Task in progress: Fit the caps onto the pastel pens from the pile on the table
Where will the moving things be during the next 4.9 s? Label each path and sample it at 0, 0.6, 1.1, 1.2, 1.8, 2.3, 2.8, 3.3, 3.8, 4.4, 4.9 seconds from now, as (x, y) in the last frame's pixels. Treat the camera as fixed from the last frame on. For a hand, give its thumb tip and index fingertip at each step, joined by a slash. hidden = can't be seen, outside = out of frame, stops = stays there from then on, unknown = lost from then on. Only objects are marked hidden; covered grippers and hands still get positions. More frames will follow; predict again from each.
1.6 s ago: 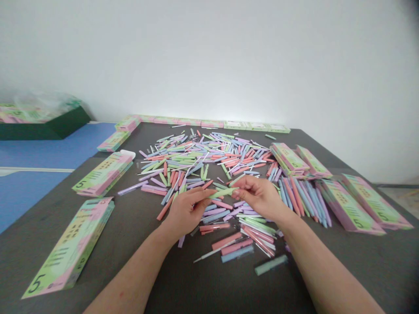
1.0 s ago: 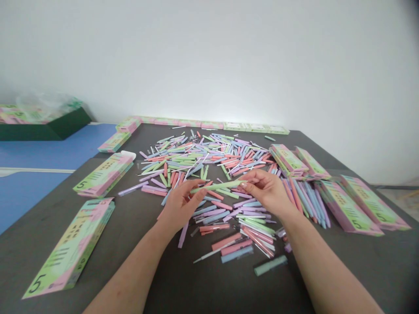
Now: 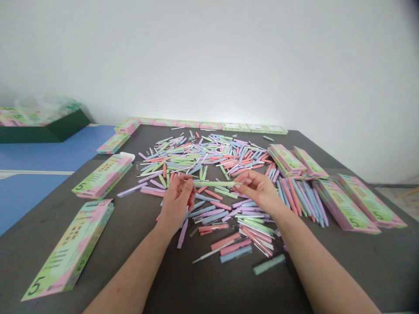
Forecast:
pastel green pen: (213, 184) (209, 187) (207, 186) (207, 186) (209, 184) (211, 191) (280, 176) (296, 185) (299, 187) (303, 197) (303, 197)
left hand: (196, 180)/(194, 179) (191, 179)/(193, 176) (189, 179)/(189, 178) (189, 179)/(187, 178) (194, 183)/(191, 181) (207, 189)/(200, 175) (221, 195)/(219, 178) (211, 202)/(217, 188) (208, 201)/(216, 188) (209, 202)/(219, 196) (209, 202)/(221, 199)
right hand: (234, 187)/(237, 185) (226, 197)/(224, 195) (226, 195)/(224, 192) (227, 194)/(224, 190) (229, 189)/(231, 187) (226, 202)/(231, 209) (287, 188)/(285, 194) (304, 198)/(308, 199) (302, 191)/(302, 189) (279, 200)/(272, 188) (277, 202)/(267, 194)

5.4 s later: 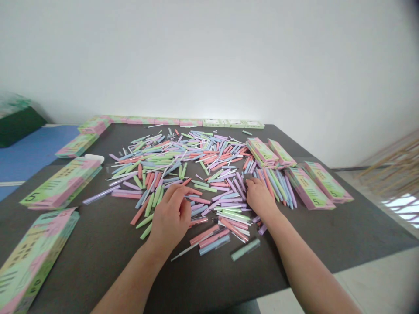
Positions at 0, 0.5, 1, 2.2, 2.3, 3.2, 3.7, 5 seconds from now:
green pen upper barrel: hidden hidden hidden (201, 183) (200, 182) (178, 193) (173, 193) (165, 192)
left hand: (182, 198)/(194, 194) (182, 200)/(196, 196) (182, 199)/(195, 196) (177, 191)/(176, 178) (182, 189)/(179, 176) (174, 184)/(173, 180) (169, 184)/(169, 181) (161, 183)/(158, 179)
right hand: (251, 188)/(245, 185) (263, 183)/(257, 178) (250, 185)/(247, 184) (208, 190)/(209, 191) (205, 188)/(206, 189) (212, 171)/(209, 171) (204, 173)/(206, 173) (209, 163)/(203, 164)

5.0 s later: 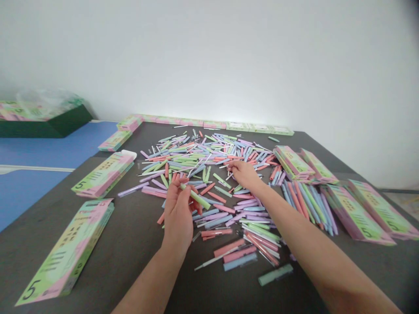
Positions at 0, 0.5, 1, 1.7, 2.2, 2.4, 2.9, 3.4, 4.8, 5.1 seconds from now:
green pen upper barrel: (196, 196) (187, 193) (184, 193) (192, 196) (215, 197) (221, 197) (226, 197) (225, 201) (229, 198) (212, 185)
small pale green pen plunger: hidden hidden (201, 176) (236, 181) (242, 202) (255, 193) (254, 193) hidden hidden hidden
left hand: (193, 187)/(189, 182) (184, 185)/(180, 179) (180, 186)/(177, 179) (190, 185)/(186, 181) (214, 191)/(209, 189) (218, 194)/(211, 190) (223, 198)/(218, 193) (224, 209)/(217, 200) (228, 208)/(228, 213) (216, 191)/(218, 189)
right hand: (234, 168)/(227, 169) (197, 176)/(196, 178) (202, 177)/(202, 179) (235, 177)/(233, 175) (246, 200)/(243, 196) (257, 192)/(256, 189) (255, 195)/(255, 190) (240, 195)/(241, 193) (247, 198)/(239, 185) (252, 181)/(246, 178)

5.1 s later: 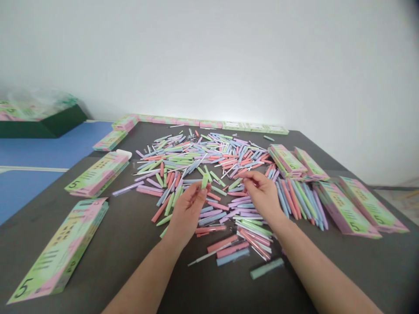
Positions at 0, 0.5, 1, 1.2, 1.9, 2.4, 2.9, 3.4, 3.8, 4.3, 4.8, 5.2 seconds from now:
green pen upper barrel: (204, 182) (198, 179) (199, 179) (206, 184) (220, 194) (224, 198) (225, 204) (226, 206) (224, 208) (219, 205) hidden hidden
white pen refill: hidden hidden (227, 172) (236, 182) (256, 177) (254, 180) (242, 185) (243, 188) (240, 190) (235, 190) (221, 183) (221, 182)
left hand: (208, 188)/(211, 187) (203, 185)/(205, 185) (202, 186)/(207, 185) (207, 191)/(211, 187) (218, 200)/(223, 193) (220, 204)/(227, 197) (226, 212)/(229, 213) (226, 214)/(229, 217) (227, 211)/(234, 207) (223, 207)/(228, 202) (216, 197)/(217, 205) (214, 196)/(216, 206)
right hand: (245, 179)/(239, 176) (227, 174)/(223, 177) (225, 173)/(222, 173) (232, 168)/(232, 161) (245, 186)/(239, 188) (239, 192)/(233, 192) (245, 188)/(234, 187) (245, 187)/(242, 193) (242, 186)/(239, 196) (236, 186)/(233, 195) (245, 178)/(238, 183) (272, 191)/(265, 190)

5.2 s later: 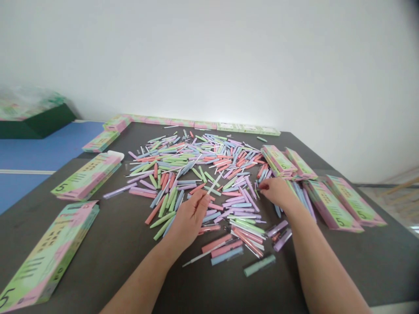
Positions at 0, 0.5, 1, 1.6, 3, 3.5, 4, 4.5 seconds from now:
white pen refill: (215, 183) (220, 184) (228, 193) (232, 196) (214, 179) (185, 169) (193, 171) (218, 186)
green tapered pen barrel: (202, 174) (202, 174) (202, 174) (202, 174) (202, 174) (198, 173) (207, 174) (241, 182)
left hand: (209, 197)/(210, 206) (212, 199)/(213, 207) (218, 205)/(217, 217) (219, 208)/(218, 220) (206, 196)/(207, 207) (185, 182)/(188, 193) (190, 185)/(193, 196) (208, 200)/(210, 211)
right hand: (265, 190)/(258, 190) (262, 190)/(258, 193) (250, 181)/(247, 175) (250, 186)/(244, 184) (225, 173)/(221, 173) (198, 175)/(199, 175) (207, 175)/(206, 177) (246, 186)/(241, 183)

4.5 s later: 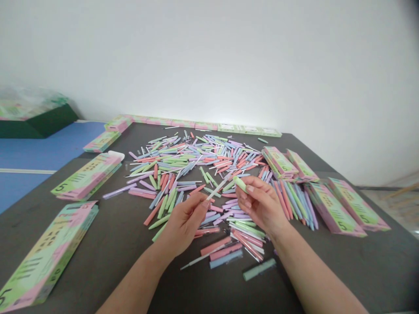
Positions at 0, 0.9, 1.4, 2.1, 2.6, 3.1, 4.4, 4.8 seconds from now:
white pen refill: (218, 188) (229, 197) (229, 200) (221, 209) (218, 209) (219, 208) (228, 201) (230, 200)
green tapered pen barrel: (241, 184) (262, 184) (264, 186) (240, 199) (236, 201) (235, 200) (246, 194) (246, 188)
left hand: (207, 202)/(209, 213) (215, 209)/(214, 219) (217, 210)/(213, 223) (218, 214)/(213, 225) (216, 213)/(212, 220) (216, 211)/(212, 221) (219, 212)/(216, 221) (219, 218)/(225, 216)
right hand: (247, 188)/(241, 185) (264, 187)/(262, 181) (265, 189)/(263, 181) (242, 203)/(238, 200) (236, 205)/(234, 200) (236, 202)/(234, 199) (235, 196)/(230, 197) (238, 186)/(236, 193)

